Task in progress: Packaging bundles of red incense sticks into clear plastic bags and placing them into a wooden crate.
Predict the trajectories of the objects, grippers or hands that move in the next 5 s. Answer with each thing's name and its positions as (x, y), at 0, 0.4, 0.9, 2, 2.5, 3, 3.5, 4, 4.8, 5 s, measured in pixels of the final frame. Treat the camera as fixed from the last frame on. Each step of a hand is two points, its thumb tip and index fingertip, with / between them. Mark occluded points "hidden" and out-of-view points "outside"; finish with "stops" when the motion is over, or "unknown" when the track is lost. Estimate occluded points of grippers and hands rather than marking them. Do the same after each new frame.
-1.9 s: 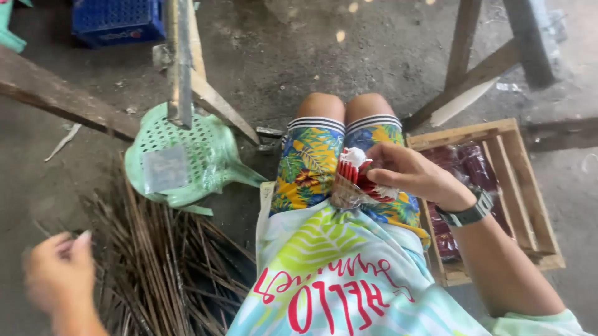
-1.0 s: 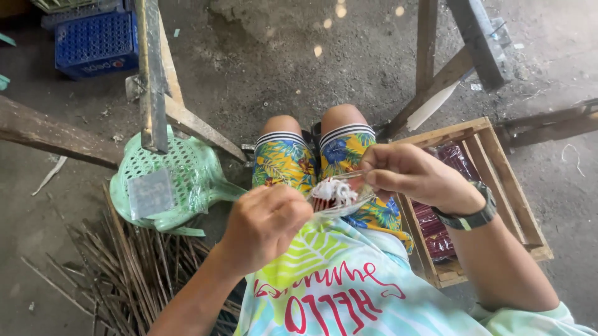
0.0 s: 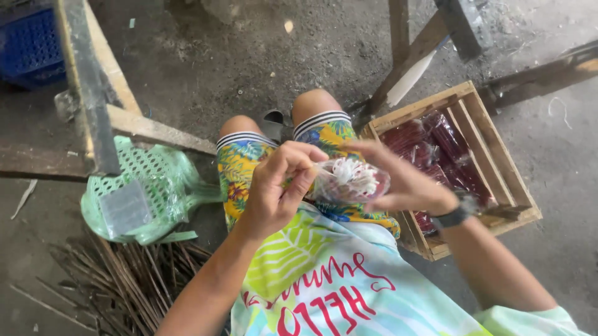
bagged pack of red sticks: (349, 181) (313, 187) (463, 158) (423, 151) (416, 155) stops
long thin wooden rod: hidden hidden hidden hidden outside outside outside (235, 52) (258, 56) (257, 54)
long thick wooden rod: hidden hidden hidden hidden outside outside outside (241, 45) (236, 25) (236, 25)
bundle of red sticks with white loops: hidden hidden hidden hidden outside outside (283, 7) (296, 81) (308, 80) (301, 65)
second bundle of red sticks with white loops: hidden hidden hidden hidden outside outside (282, 5) (301, 71) (298, 39) (298, 39)
left hand: (313, 168)/(308, 173) (359, 174)/(351, 155) (233, 105)/(234, 110) (247, 94)/(241, 83) outside outside outside (272, 69)/(253, 46) (135, 211)/(137, 216) (119, 210)/(128, 214)
right hand: (363, 209)/(347, 146) (330, 199)/(330, 166) (468, 145)/(479, 128) (401, 147)/(399, 142) (281, 148)/(273, 141) (291, 132)/(283, 128) (324, 56)/(311, 37) (306, 68)/(297, 36) (311, 45)/(300, 29) (314, 45)/(310, 25)

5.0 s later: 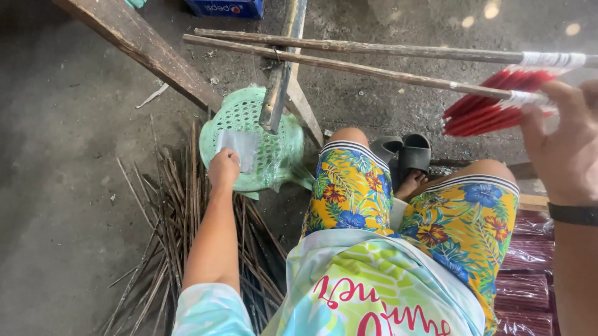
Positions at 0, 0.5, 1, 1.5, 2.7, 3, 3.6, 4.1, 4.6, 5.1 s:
bundle of red sticks with white loops: (495, 116) (498, 131) (498, 122) (513, 121) stops
clear plastic bag: (235, 149) (211, 138) (183, 117) (316, 212) (418, 207) (400, 201) (396, 173) (439, 196) (449, 203) (432, 211)
left hand: (233, 153)/(237, 159) (189, 139)/(192, 138) (163, 121)/(165, 120) (301, 194)/(298, 198) (421, 196)/(417, 204) (387, 175)/(391, 181) (351, 131)/(347, 127) (469, 237)/(456, 227) (452, 224)/(432, 209) (427, 213)/(417, 210)
right hand: (533, 105)/(545, 84) (535, 105)/(546, 85) (537, 102)/(551, 88) (457, 197)/(451, 162) (461, 211)/(477, 160) (419, 233)/(417, 224) (460, 208)/(458, 209) (450, 205)/(447, 207) (454, 211)/(444, 209) (451, 208)/(442, 204)

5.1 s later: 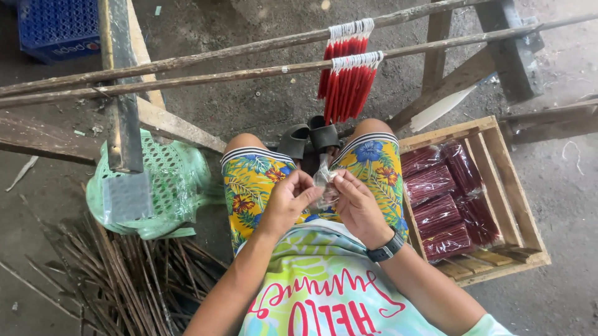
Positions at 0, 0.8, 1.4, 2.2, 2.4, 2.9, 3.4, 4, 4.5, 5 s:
long thin wooden rod: (292, 68) (292, 68) (292, 68) (309, 69) (307, 61) (300, 56) (295, 63) (288, 57) (287, 65) (286, 82)
bundle of red sticks with white loops: (349, 89) (349, 89) (359, 76) (352, 118) (354, 113) (348, 104) (341, 100) (344, 104) (335, 101) (334, 105)
clear plastic bag: (323, 185) (330, 164) (368, 160) (374, 130) (371, 133) (363, 140) (356, 148) (343, 162) (344, 151) (341, 153)
left hand: (322, 188)/(314, 188) (325, 182)/(321, 182) (374, 76)/(371, 54) (367, 126)/(376, 115) (368, 116)/(378, 105) (364, 103)/(368, 92) (358, 99)/(356, 89) (356, 93)/(359, 83) (352, 96)/(350, 89) (352, 100)/(350, 97)
right hand: (339, 176)/(331, 174) (339, 178)/(340, 175) (378, 163)/(373, 164) (377, 133)/(381, 130) (367, 134)/(366, 132) (346, 144)/(357, 138) (358, 148)/(360, 149) (350, 147)/(348, 143) (351, 148)/(353, 146) (353, 142)/(353, 146)

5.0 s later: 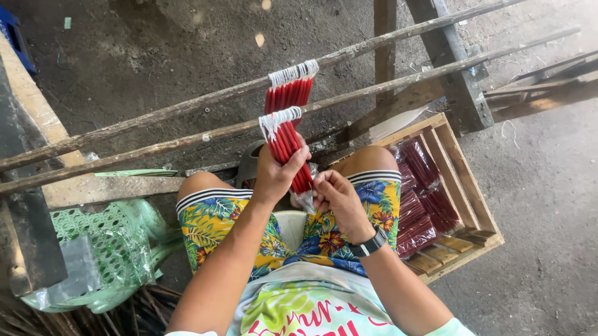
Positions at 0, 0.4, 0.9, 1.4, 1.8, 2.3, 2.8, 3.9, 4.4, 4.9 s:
bundle of red sticks with white loops: (290, 152) (287, 149) (285, 144) (282, 144) (282, 140) (282, 146) (292, 144) (286, 138) (282, 145) (281, 146)
clear plastic bag: (305, 194) (306, 189) (298, 182) (284, 182) (271, 179) (265, 187) (272, 181) (272, 165) (291, 172) (304, 168)
left hand: (308, 147)/(306, 142) (273, 157)/(293, 139) (276, 168)/(277, 160) (264, 172)/(269, 159) (260, 172)/(265, 161) (252, 177)/(259, 173) (245, 168)/(249, 170) (261, 144)/(263, 137) (301, 136)/(308, 124) (296, 144)/(303, 131)
right hand: (316, 182)/(316, 184) (311, 165)/(309, 169) (301, 157)/(302, 159) (290, 158)/(283, 156) (282, 155)/(277, 151) (267, 165)/(254, 163) (303, 164)/(290, 156) (287, 153)/(283, 152) (302, 162)/(297, 160) (318, 150)/(313, 151)

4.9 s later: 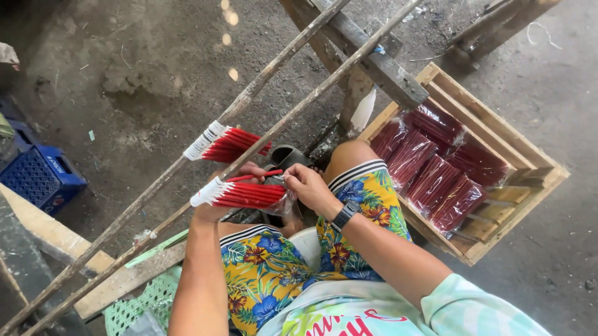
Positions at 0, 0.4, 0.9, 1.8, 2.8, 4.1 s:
long thick wooden rod: (178, 166) (178, 166) (178, 166) (175, 169) (185, 182) (168, 154)
bundle of red sticks with white loops: (243, 195) (244, 190) (246, 190) (226, 202) (254, 176) (253, 163)
second bundle of red sticks with white loops: (229, 146) (229, 146) (229, 146) (226, 146) (223, 179) (211, 182)
clear plastic bag: (280, 201) (281, 195) (266, 211) (238, 224) (270, 202) (266, 204)
left hand: (255, 188)/(260, 171) (254, 194)/(259, 185) (252, 208)/(253, 202) (226, 148)/(227, 143) (236, 185)/(230, 189) (217, 175)/(205, 169)
right hand: (286, 178)/(284, 180) (279, 170)/(275, 171) (268, 195)/(263, 186) (251, 237)/(250, 234) (272, 215)/(270, 212) (277, 227)/(257, 211)

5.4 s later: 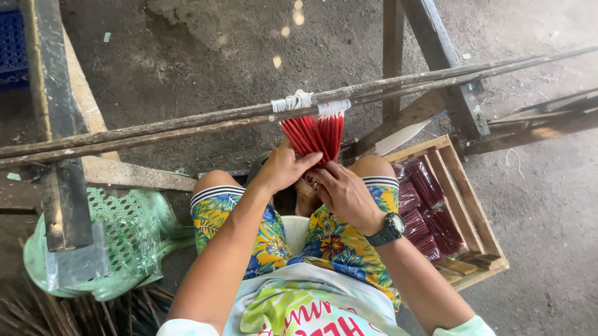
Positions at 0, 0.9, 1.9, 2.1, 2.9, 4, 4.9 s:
long thin wooden rod: (285, 115) (285, 115) (285, 115) (285, 115) (260, 108) (253, 322) outside
long thick wooden rod: (271, 108) (266, 110) (266, 110) (266, 110) (253, 100) (245, 321) outside
bundle of red sticks with white loops: (331, 133) (328, 131) (319, 129) (319, 125) (313, 138) (292, 329) (291, 335)
second bundle of red sticks with white loops: (304, 133) (305, 133) (299, 130) (299, 126) (296, 133) (283, 330) outside
clear plastic bag: (318, 173) (315, 164) (298, 152) (300, 149) (306, 152) outside outside
left hand: (326, 155)/(311, 143) (303, 143)/(305, 148) (286, 125)/(283, 143) (285, 128)/(286, 137) (240, 119)/(229, 104) (253, 314)/(226, 300) outside
right hand: (316, 186)/(313, 177) (326, 172)/(322, 166) (327, 138)/(322, 138) (334, 133)/(329, 133) (336, 142)/(327, 143) outside/(260, 323) (268, 328)/(278, 306)

